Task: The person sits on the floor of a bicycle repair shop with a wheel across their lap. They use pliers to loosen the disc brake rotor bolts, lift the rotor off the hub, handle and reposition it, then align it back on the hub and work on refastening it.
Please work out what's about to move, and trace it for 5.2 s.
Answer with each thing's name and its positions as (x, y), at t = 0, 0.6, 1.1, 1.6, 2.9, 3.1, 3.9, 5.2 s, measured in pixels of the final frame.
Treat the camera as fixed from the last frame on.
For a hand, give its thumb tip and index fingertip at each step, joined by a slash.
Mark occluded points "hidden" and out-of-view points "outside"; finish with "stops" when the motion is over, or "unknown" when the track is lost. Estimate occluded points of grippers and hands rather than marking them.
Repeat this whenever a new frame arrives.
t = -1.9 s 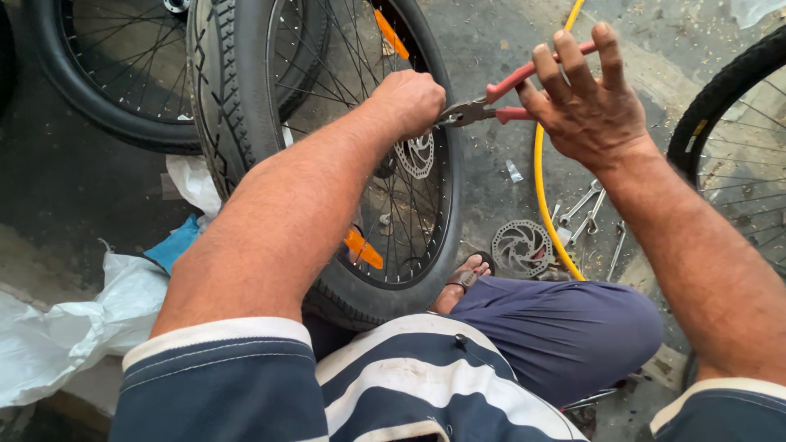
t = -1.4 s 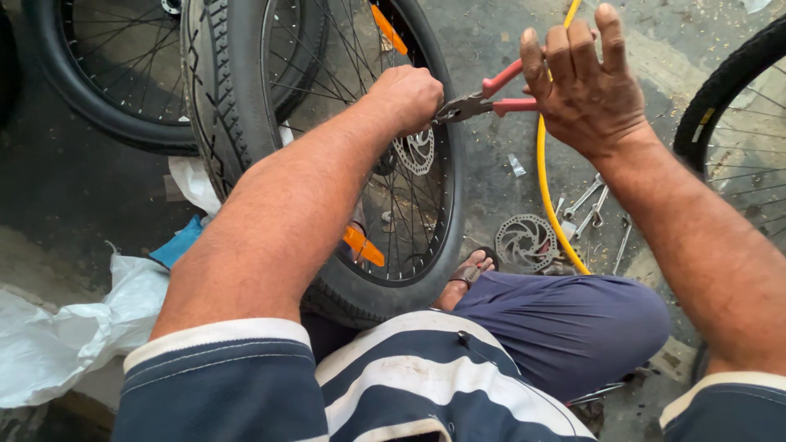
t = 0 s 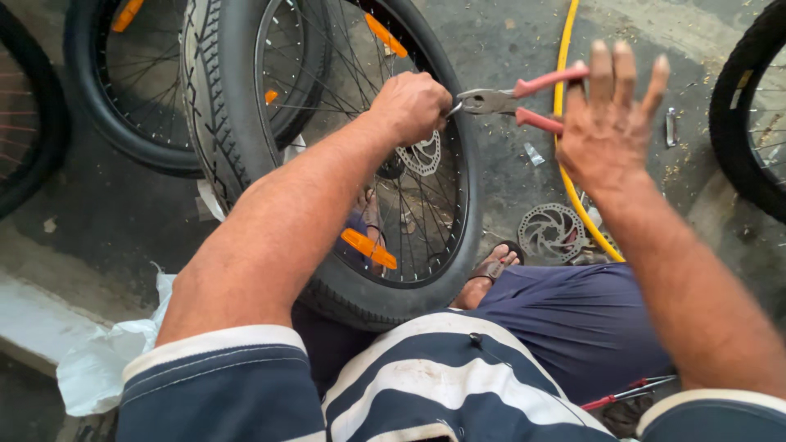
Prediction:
red-handled pliers: (513, 103) (555, 138) (531, 139) (504, 111) (494, 115) (495, 116) (518, 125) (569, 134)
small metal hex key: (453, 110) (454, 119) (453, 126) (454, 126) (450, 125) (450, 127) (458, 127) (468, 129)
left hand: (434, 117)/(438, 112) (433, 135)/(441, 124) (429, 130)/(430, 132) (428, 131)/(431, 134) (426, 125)/(429, 130) (426, 128)/(429, 132) (438, 135)/(441, 129) (449, 142)/(454, 132)
right hand: (562, 111)/(584, 85) (553, 175)/(569, 169) (550, 168)/(563, 154) (556, 95)/(565, 77) (532, 99)/(573, 87) (554, 118)/(570, 95) (572, 129)/(586, 118) (563, 164)/(569, 166)

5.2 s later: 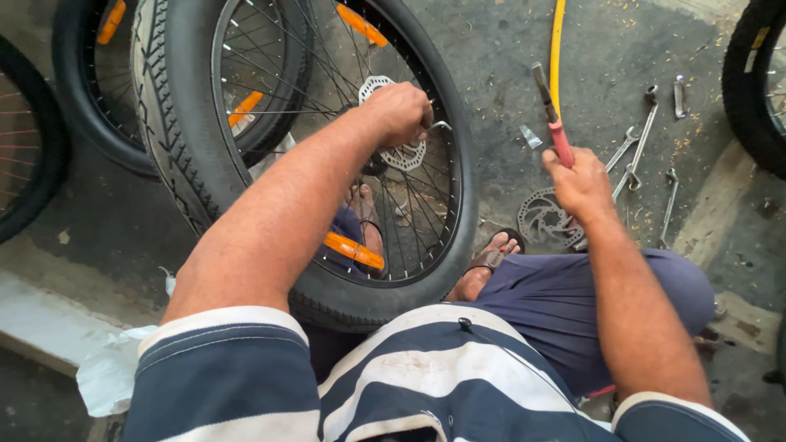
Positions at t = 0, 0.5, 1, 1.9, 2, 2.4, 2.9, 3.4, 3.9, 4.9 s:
red-handled pliers: (554, 120) (542, 128) (509, 118) (478, 114) (478, 115) (499, 131) (511, 143) (508, 158) (510, 157) (513, 116)
small metal hex key: (441, 124) (439, 121) (438, 122) (427, 126) (428, 127) (439, 125) hidden hidden hidden (438, 103)
left hand: (422, 140)/(426, 128) (421, 136)/(426, 124) (414, 134)/(423, 124) (411, 135)/(421, 126) (412, 135)/(423, 126) (421, 132)/(426, 123) (442, 133)/(435, 120) (444, 106)/(440, 97) (446, 108)/(441, 99) (431, 119)/(424, 105)
right hand: (548, 154)/(556, 155) (540, 161)/(550, 163) (552, 129)/(566, 117) (541, 115)/(549, 97) (539, 118)/(549, 96) (553, 114)/(569, 101) (555, 168)/(564, 157) (543, 177)/(551, 170) (543, 178)/(553, 171) (559, 127)/(571, 117)

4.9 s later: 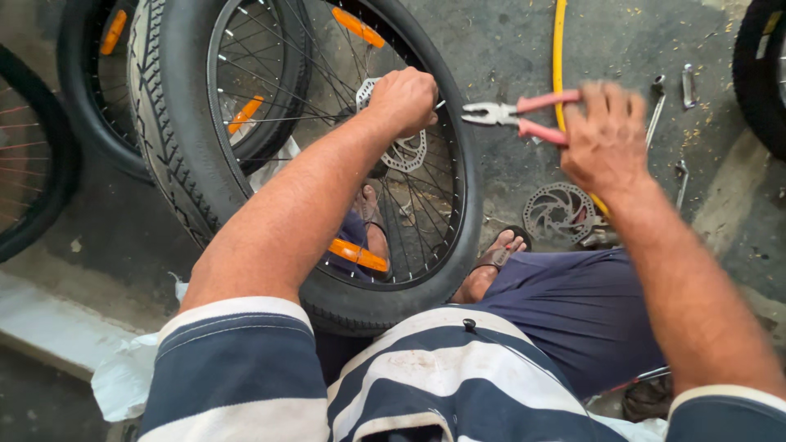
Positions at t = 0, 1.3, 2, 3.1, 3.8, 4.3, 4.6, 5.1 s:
red-handled pliers: (517, 117) (476, 80) (474, 89) (513, 131) (517, 117) (518, 120) (518, 121) (508, 105)
small metal hex key: (440, 106) (436, 105) (435, 105) hidden (436, 86) (435, 87) (437, 87) (433, 94)
left hand: (433, 122)/(426, 108) (426, 122)/(420, 103) (427, 122)/(420, 103) (459, 63)/(443, 68) (432, 90)/(433, 83) (431, 94)/(430, 84) (434, 92)/(432, 86) (422, 101)/(429, 95)
right hand: (564, 127)/(577, 117) (519, 42)/(517, 5) (515, 64)/(554, 46) (557, 151)/(571, 144) (547, 141)/(567, 130) (554, 145)/(568, 134) (549, 146)/(567, 136) (552, 118)/(570, 106)

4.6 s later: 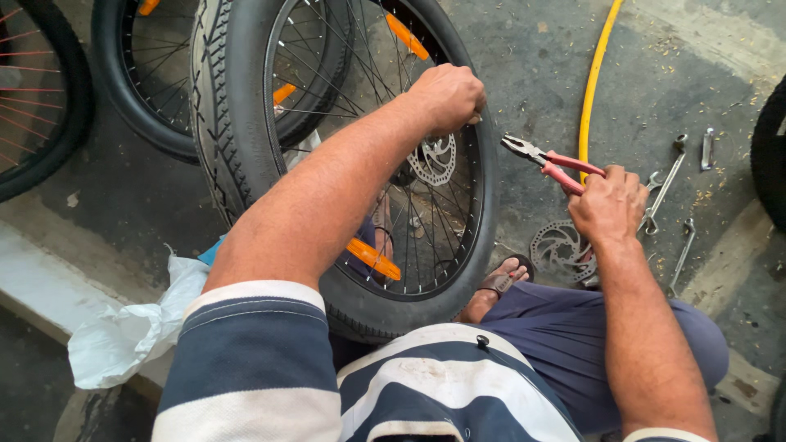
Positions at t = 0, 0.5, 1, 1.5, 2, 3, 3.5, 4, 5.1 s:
red-handled pliers: (545, 161) (542, 145) (531, 115) (513, 109) (510, 109) (509, 203) (522, 202) (536, 200) (536, 200)
fat-tire wheel with brake rotor: (359, 141) (354, 143) (352, 140) (349, 140) (348, 142) (338, 142) (349, 138) (345, 156) (546, 179)
small metal hex key: (478, 117) (473, 123) (466, 120) (463, 119) (462, 119) hidden hidden (489, 211) hidden
left hand: (475, 121)/(473, 114) (461, 127)/(468, 122) (453, 122)/(471, 111) (449, 116)/(467, 106) (448, 117)/(464, 111) (454, 127)/(455, 116) (525, 142)/(519, 134) (376, 94)/outside unknown
right hand: (572, 190)/(591, 184) (584, 166)/(604, 158) (598, 120)/(613, 110) (572, 104)/(589, 85) (577, 107)/(590, 100) (525, 221)/(540, 219) (497, 160)/(514, 135) (479, 220)/(488, 189) (649, 223)/(691, 179)

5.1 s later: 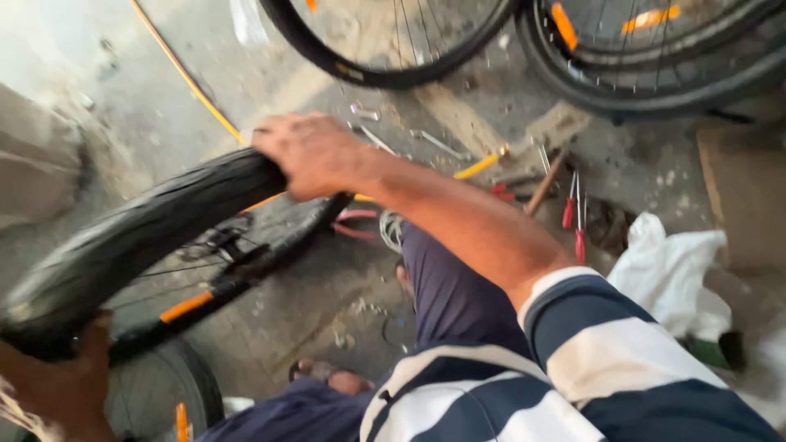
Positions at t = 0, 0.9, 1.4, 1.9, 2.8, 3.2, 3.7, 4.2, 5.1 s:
fat-tire wheel with brake rotor: (178, 258) (369, 107) (445, 84) (594, 57) (679, 17) (604, 62) (535, 103) (477, 138) (477, 138)
black wheel with orange reflectors: (141, 411) (141, 411) (141, 411) (141, 411) (141, 411) (141, 411) (141, 411) outside outside
right hand: (293, 181)/(264, 153) (369, 74)/outside unknown

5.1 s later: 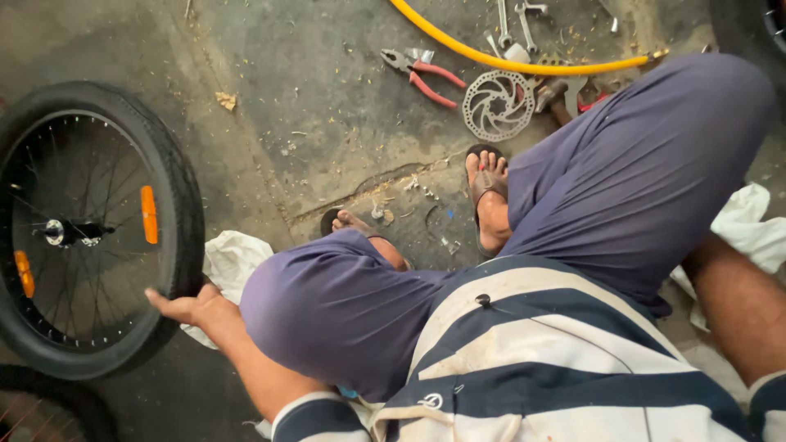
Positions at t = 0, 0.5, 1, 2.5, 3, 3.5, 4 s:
black wheel with orange reflectors: (74, 231) (235, 154) (352, 67) (364, 208) (347, 207) (325, 139) (312, 98)
silver disc brake rotor: (499, 106) (499, 106) (499, 106) outside outside outside outside
left hand: (131, 290)/(148, 265) (204, 290)/(216, 270) (243, 303)/(248, 290) (471, 173)/(434, 148) (446, 205)/(407, 186) (458, 202)/(406, 163) (453, 186)/(416, 139)
right hand: (625, 171)/(634, 179) (618, 142)/(626, 150) (596, 141)/(602, 148) outside outside outside (658, 1)/(652, 9)

